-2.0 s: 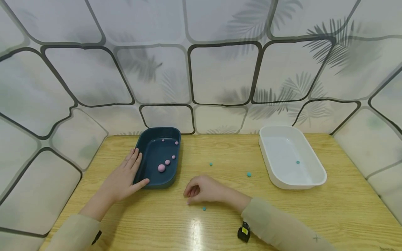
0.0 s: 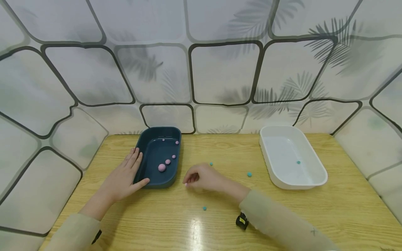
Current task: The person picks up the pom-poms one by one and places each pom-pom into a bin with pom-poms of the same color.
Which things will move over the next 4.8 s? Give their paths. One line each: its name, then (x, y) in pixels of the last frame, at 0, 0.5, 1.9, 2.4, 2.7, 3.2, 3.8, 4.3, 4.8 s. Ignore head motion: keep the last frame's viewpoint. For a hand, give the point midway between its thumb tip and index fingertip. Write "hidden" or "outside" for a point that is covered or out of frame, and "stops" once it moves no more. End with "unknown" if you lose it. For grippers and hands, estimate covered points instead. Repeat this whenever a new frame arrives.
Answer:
small pink pom-pom: (185, 185) (181, 163) (169, 148) (175, 162) stops
right hand: (185, 185) (180, 164) (169, 149) (170, 148) (173, 147) (183, 144) (208, 137) (245, 131) (284, 131)

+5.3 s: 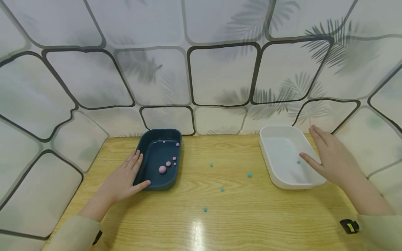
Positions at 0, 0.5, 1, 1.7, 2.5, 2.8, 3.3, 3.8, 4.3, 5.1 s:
small teal pom-pom: (205, 209) (205, 209) (205, 209) (205, 209) (205, 209) (205, 209) (205, 209) (205, 209) (206, 209) (218, 201)
left hand: (147, 168) (150, 167) (162, 166) (181, 174) (204, 201) (205, 207) (207, 212) (209, 212) (208, 212) (220, 201)
right hand: (303, 139) (304, 156) stops

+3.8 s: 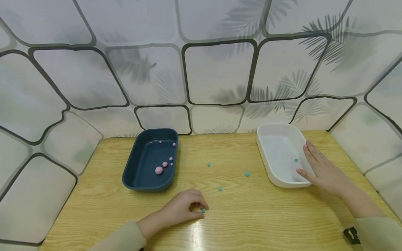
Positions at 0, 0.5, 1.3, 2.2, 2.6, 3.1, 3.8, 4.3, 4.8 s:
small teal pom-pom: (203, 211) (203, 210) (216, 201) (242, 172) (255, 165) (270, 155) (275, 151) (286, 169) (286, 169)
left hand: (207, 213) (206, 212) (218, 201) (242, 172) (256, 164) (270, 154) (275, 150) (275, 148) (270, 148)

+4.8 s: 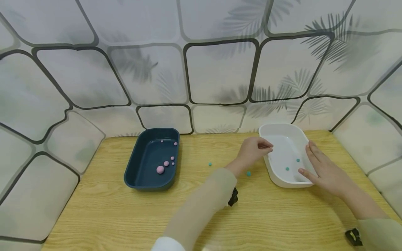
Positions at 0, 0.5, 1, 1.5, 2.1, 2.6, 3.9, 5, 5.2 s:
small teal pom-pom: (210, 165) (210, 165) (210, 165) (210, 165) (210, 165) (211, 165) (233, 157) (274, 147) (277, 148)
left hand: (272, 148) (245, 146) (226, 149) (217, 155) (212, 161) (212, 164) (234, 154) (273, 146) (275, 147)

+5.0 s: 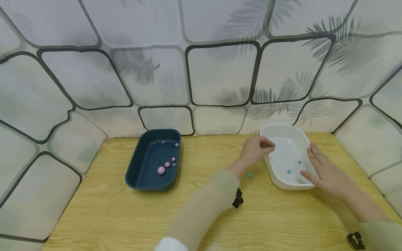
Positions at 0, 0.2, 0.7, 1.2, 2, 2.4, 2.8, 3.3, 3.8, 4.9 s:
small teal pom-pom: (274, 149) (278, 149) (278, 149) (285, 145) stops
left hand: (274, 148) (277, 149) (278, 149) (278, 148) (261, 151) (246, 155) (235, 160) (229, 166) (225, 176) (224, 191)

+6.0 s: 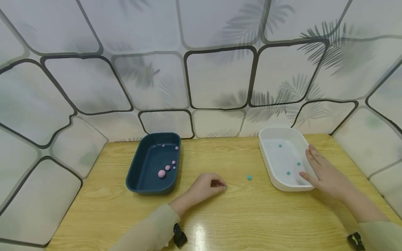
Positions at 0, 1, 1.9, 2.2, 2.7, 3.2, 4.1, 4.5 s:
small teal pom-pom: (225, 188) (254, 172) (271, 155) (277, 154) (278, 154) (277, 154) stops
left hand: (226, 188) (255, 171) (270, 154) (277, 154) (279, 154) (277, 150) (268, 151) (260, 154)

